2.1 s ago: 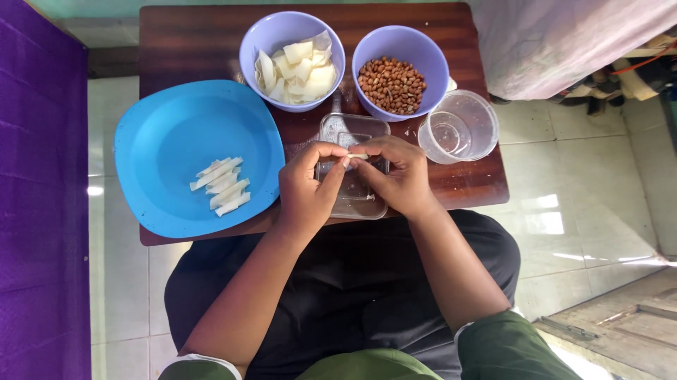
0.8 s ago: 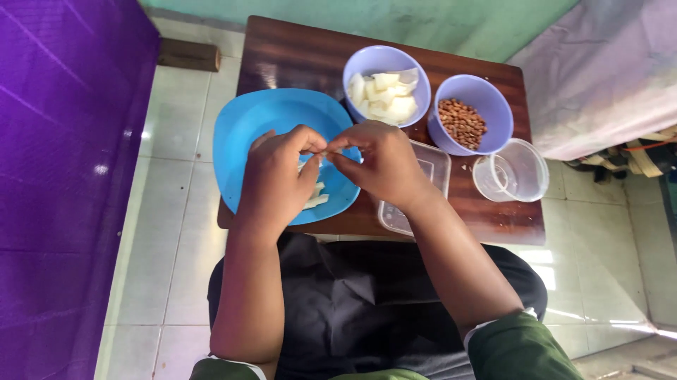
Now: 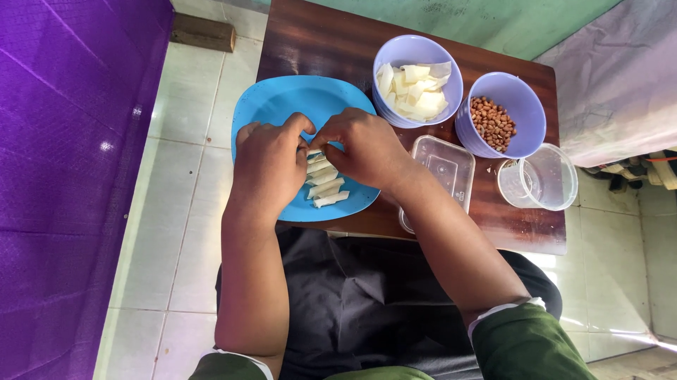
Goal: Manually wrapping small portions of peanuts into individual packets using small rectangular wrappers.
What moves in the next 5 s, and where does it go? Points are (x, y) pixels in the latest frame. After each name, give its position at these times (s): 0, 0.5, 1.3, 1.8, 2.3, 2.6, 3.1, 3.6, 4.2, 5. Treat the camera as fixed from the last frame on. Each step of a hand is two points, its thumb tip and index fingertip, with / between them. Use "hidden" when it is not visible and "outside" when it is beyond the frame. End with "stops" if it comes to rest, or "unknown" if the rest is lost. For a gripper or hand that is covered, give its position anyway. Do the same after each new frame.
left hand: (299, 154)/(310, 135) (294, 154)/(309, 136) (293, 156)/(307, 152) (295, 159)/(306, 148) (294, 159)/(306, 145) (301, 166)/(313, 144) (344, 193)/(360, 149) (408, 219)/(429, 179) (508, 175)/(519, 153) (476, 129)/(472, 114)
right hand: (328, 149)/(316, 147) (329, 152)/(315, 151) (331, 150)/(322, 153) (342, 155)/(322, 140) (352, 167)/(335, 147) (348, 181)/(341, 143) (373, 222)/(378, 163) (441, 252)/(455, 201) (529, 170)/(537, 129) (471, 138)/(471, 112)

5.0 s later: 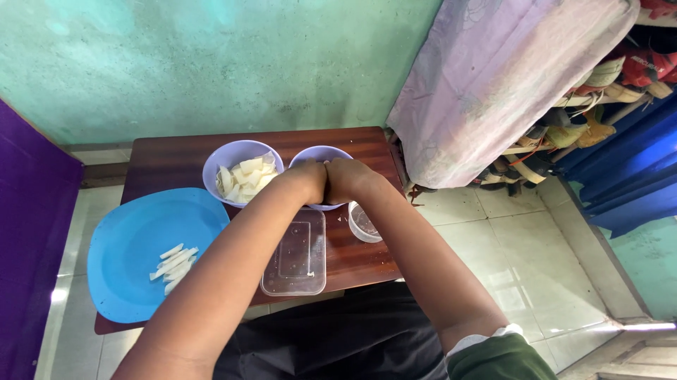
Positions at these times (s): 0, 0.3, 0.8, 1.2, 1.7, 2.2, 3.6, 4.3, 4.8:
left hand: (318, 190)/(316, 179) (317, 192)/(316, 180) (314, 190)/(317, 178) (315, 191)/(316, 185) (316, 191)/(317, 186) (323, 185)/(322, 181) (322, 207)/(314, 188) (312, 196)/(312, 188) (314, 193)/(316, 186)
right hand: (331, 196)/(330, 175) (332, 199)/(330, 175) (333, 195)/(334, 179) (334, 192)/(338, 186) (335, 189)/(340, 186) (332, 192)/(338, 182) (332, 207)/(335, 180) (329, 201)/(332, 192) (331, 201)/(328, 185)

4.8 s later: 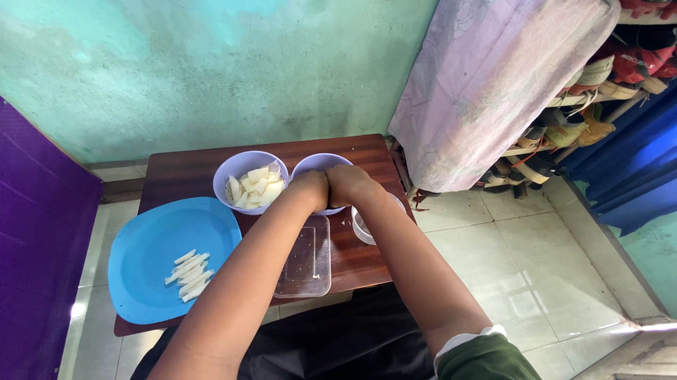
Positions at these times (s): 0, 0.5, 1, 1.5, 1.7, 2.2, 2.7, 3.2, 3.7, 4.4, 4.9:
small rectangular white wrapper: hidden hidden hidden hidden hidden hidden hidden (272, 245) (281, 251) (283, 252) (283, 258)
handful of peanuts: (332, 180) (330, 180) (328, 179) (333, 168) (327, 180) hidden hidden hidden hidden hidden (302, 257)
left hand: (319, 193)/(321, 187) (318, 191)/(319, 186) (316, 190)/(317, 185) (317, 184)/(324, 175) (310, 192)/(312, 188) (241, 208)/(244, 206) (229, 219)/(244, 211) (270, 263)/(258, 251) (274, 254)/(265, 249) (280, 262)/(276, 258) (278, 268)/(276, 260)
right hand: (335, 201)/(333, 187) (336, 193)/(334, 183) (335, 186)/(335, 182) (332, 184)/(323, 174) (326, 199)/(320, 184) (284, 201)/(276, 196) (261, 186)/(254, 176) (284, 248)/(278, 246) (285, 261)/(283, 243) (284, 265)/(285, 241) (285, 271)/(284, 243)

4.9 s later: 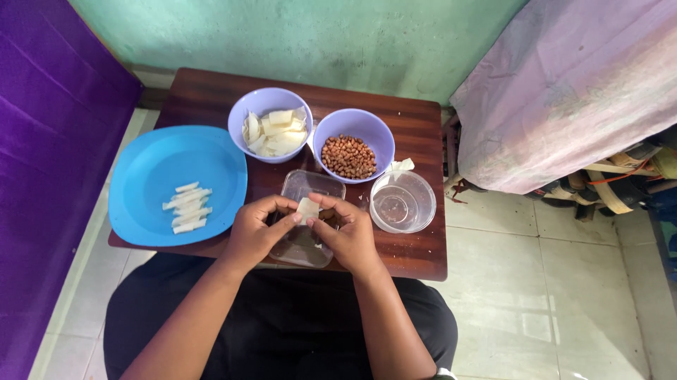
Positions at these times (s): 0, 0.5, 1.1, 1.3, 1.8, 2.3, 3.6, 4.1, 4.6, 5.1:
right hand: (306, 225)/(311, 195) (312, 217)/(311, 200) (314, 215)/(311, 208) (311, 216)/(308, 209) (309, 220)/(305, 214) (306, 225)/(305, 222) (306, 218)/(309, 207) (306, 220)/(306, 205) (302, 222)/(302, 213) (308, 220)/(305, 213)

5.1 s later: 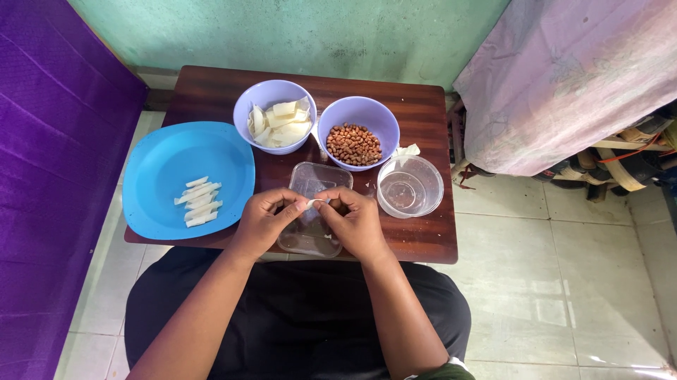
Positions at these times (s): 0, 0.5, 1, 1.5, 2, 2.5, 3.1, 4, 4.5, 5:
left hand: (304, 203)/(307, 204) (310, 211)/(310, 202) (312, 217)/(309, 203) (312, 213)/(310, 192) (311, 211)/(309, 192) (308, 210)/(308, 193) (308, 210)/(308, 194) (302, 209)/(305, 193) stops
right hand: (318, 207)/(315, 201) (319, 206)/(318, 206) (324, 203)/(326, 189) (323, 204)/(323, 192) (326, 204)/(322, 194) (326, 203)/(322, 192) (323, 205)/(321, 189) (330, 198)/(326, 182) (319, 208)/(322, 177) (322, 205)/(321, 182)

